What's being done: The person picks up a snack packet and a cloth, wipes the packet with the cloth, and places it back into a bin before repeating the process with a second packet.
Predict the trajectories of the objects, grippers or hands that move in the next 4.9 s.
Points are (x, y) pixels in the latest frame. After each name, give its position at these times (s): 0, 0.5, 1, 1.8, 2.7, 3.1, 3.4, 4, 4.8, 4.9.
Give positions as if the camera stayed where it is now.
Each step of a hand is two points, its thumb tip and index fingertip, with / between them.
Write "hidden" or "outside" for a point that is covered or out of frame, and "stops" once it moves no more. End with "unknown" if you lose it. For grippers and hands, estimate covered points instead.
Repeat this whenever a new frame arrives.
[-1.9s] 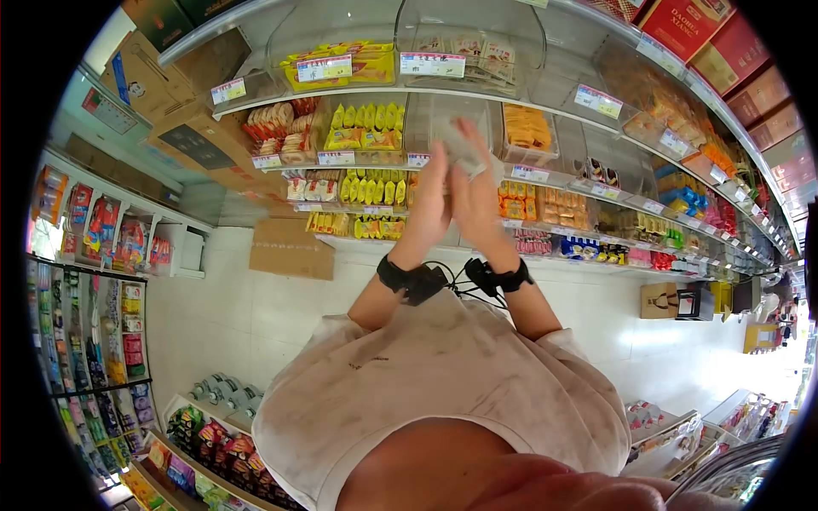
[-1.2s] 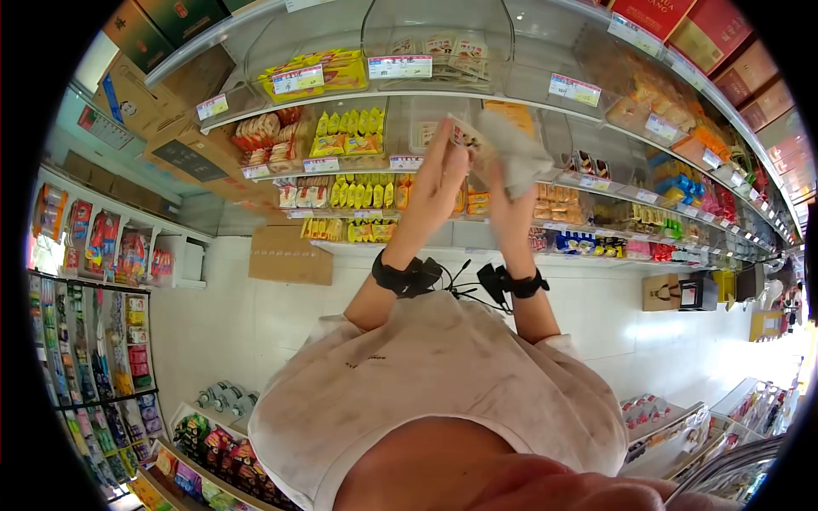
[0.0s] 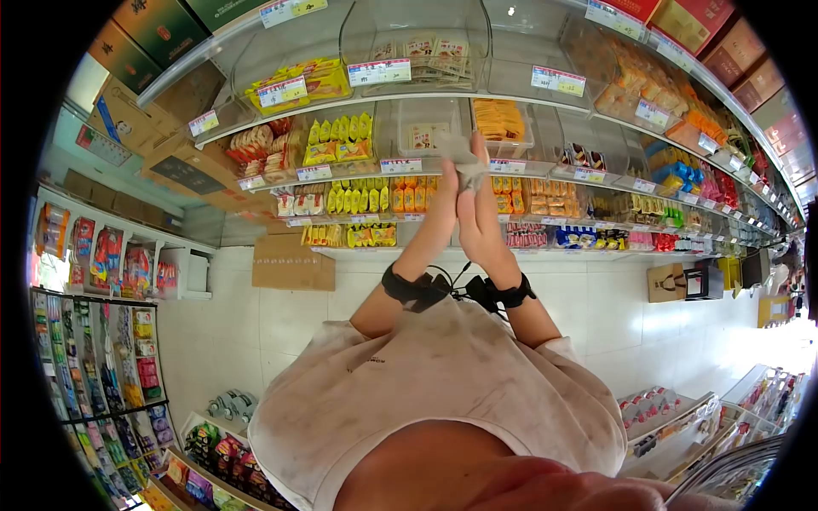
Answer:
grey cloth: (461, 156) (529, 154) (515, 182) (451, 187) (395, 192) (449, 117) (428, 97) (423, 44) (492, 120) (480, 132)
cream snack packet: hidden (478, 173) (470, 183) (430, 174) (394, 185) (401, 151) (411, 110) (417, 32) (426, 51) (426, 51)
left hand: (445, 158)/(477, 148) (457, 171)/(463, 177) (458, 172)/(458, 172) (396, 172)/(410, 179) (353, 212)/(353, 188) (366, 163)/(374, 156) (397, 95)/(407, 96) (404, 35)/(407, 20) (417, 89)/(421, 98) (428, 119)/(431, 128)
right hand: (458, 188)/(472, 142) (545, 157)/(531, 151) (498, 180)/(503, 170) (431, 189)/(426, 183) (367, 180)/(370, 179) (438, 125)/(435, 117) (424, 118)/(419, 77) (425, 47)/(426, 31) (507, 116)/(502, 112) (490, 129)/(482, 131)

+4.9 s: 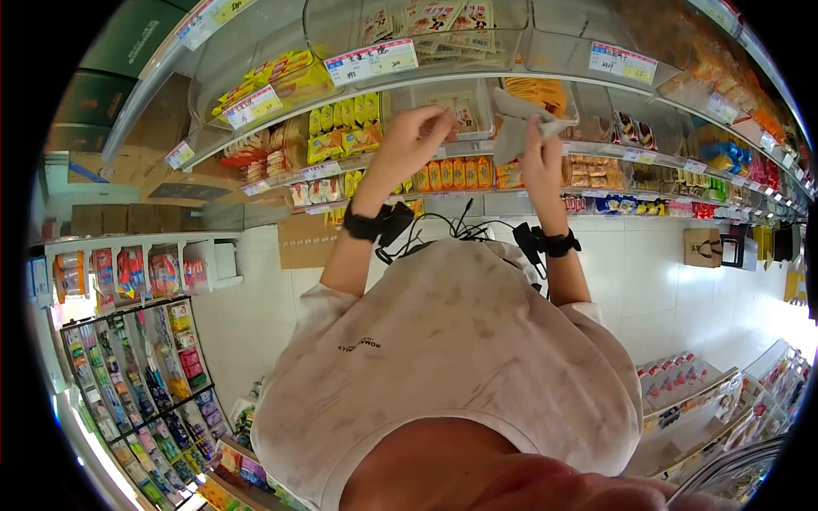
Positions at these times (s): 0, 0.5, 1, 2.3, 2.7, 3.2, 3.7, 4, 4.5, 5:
grey cloth: (519, 125) (462, 90) (450, 98) (459, 149) (437, 203) (542, 225) (542, 214) (574, 190) (582, 208) (538, 186)
cream snack packet: hidden hidden hidden (405, 181) (438, 259) (504, 194) (523, 221) (535, 237) (520, 187) (528, 188)
left hand: (449, 118)/(454, 126) (446, 104)/(444, 107) (463, 119)/(456, 114) (394, 176)/(399, 183) (428, 247)/(430, 241) (438, 211)/(461, 185) (515, 209)/(534, 172) (552, 260)/(550, 213) (475, 198)/(464, 167) (527, 214)/(537, 174)
right hand: (533, 123)/(522, 123) (453, 80)/(457, 96) (440, 96)/(453, 110) (442, 161)/(441, 150) (424, 214)/(433, 217) (518, 222)/(528, 192) (523, 230)/(533, 176) (580, 190)/(556, 154) (560, 208)/(575, 183) (534, 209)/(530, 152)

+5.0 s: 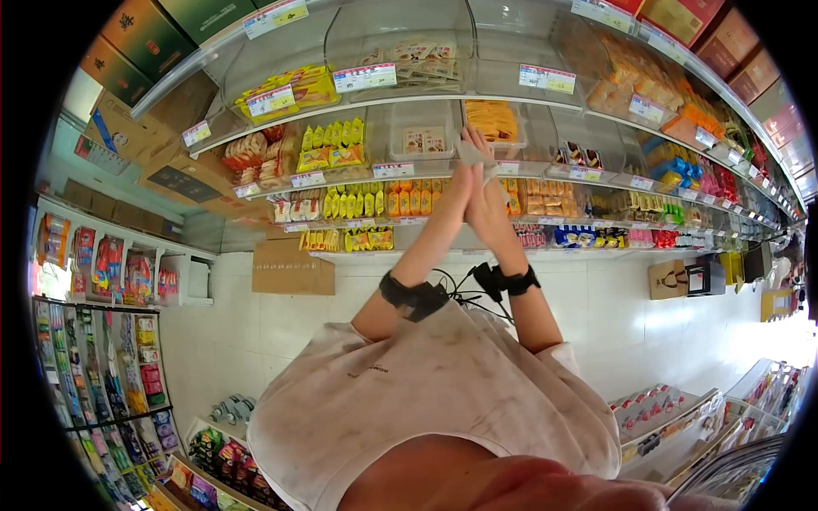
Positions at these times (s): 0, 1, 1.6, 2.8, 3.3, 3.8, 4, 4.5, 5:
grey cloth: (473, 155) (459, 192) (511, 201) (416, 193) (393, 200) (338, 225) (358, 200) (393, 51) (402, 41)
cream snack packet: (467, 158) (478, 158) (478, 205) (384, 201) (368, 215) (351, 180) (346, 162) (399, 19) hidden
left hand: (463, 166)/(476, 154) (429, 153)/(466, 159) (478, 203)/(482, 203) (355, 204)/(364, 196) (342, 220)/(354, 220) (325, 199)/(339, 190) (323, 175)/(339, 168) (386, 54)/(392, 36) (372, 51)/(380, 44)
right hand: (469, 166)/(468, 134) (447, 208)/(453, 164) (502, 189)/(495, 184) (415, 171)/(411, 176) (386, 185)/(391, 180) (344, 237)/(325, 202) (361, 205)/(340, 171) (414, 59)/(384, 27) (394, 53)/(412, 53)

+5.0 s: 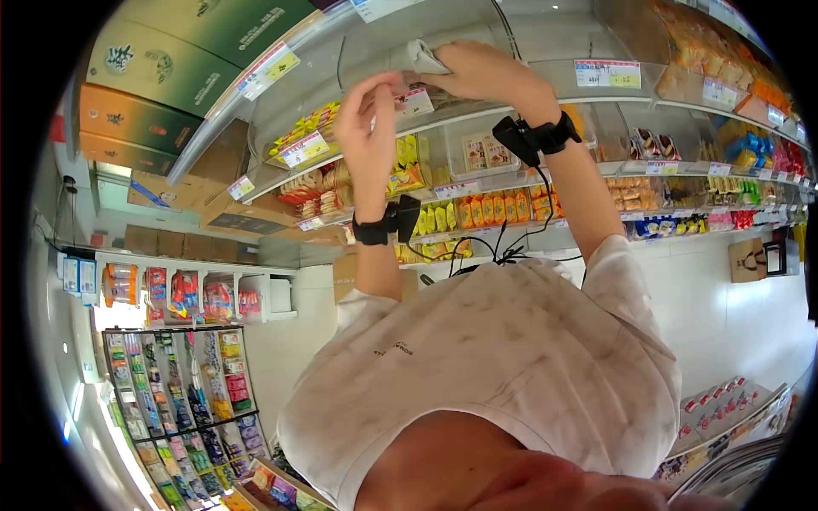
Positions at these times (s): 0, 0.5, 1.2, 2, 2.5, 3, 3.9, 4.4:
grey cloth: (423, 59) (410, 53) (519, 168) (489, 139) (499, 126) (518, 130) (469, 174) (440, 211)
cream snack packet: hidden hidden hidden hidden (470, 149) (478, 147) (446, 167) (409, 212)
left hand: (386, 87)/(395, 75) (440, 159)/(449, 155) (454, 166)/(462, 163) (473, 137)/(477, 150) (470, 122)/(471, 134) (468, 131)/(462, 137) (434, 161)/(436, 157) (395, 207)/(396, 201)
right hand: (418, 77)/(441, 70) (419, 64)/(433, 62) (519, 142)/(515, 150) (475, 127)/(477, 137) (487, 115)/(489, 123) (504, 119)/(502, 121) (449, 162)/(454, 156) (415, 191)/(417, 186)

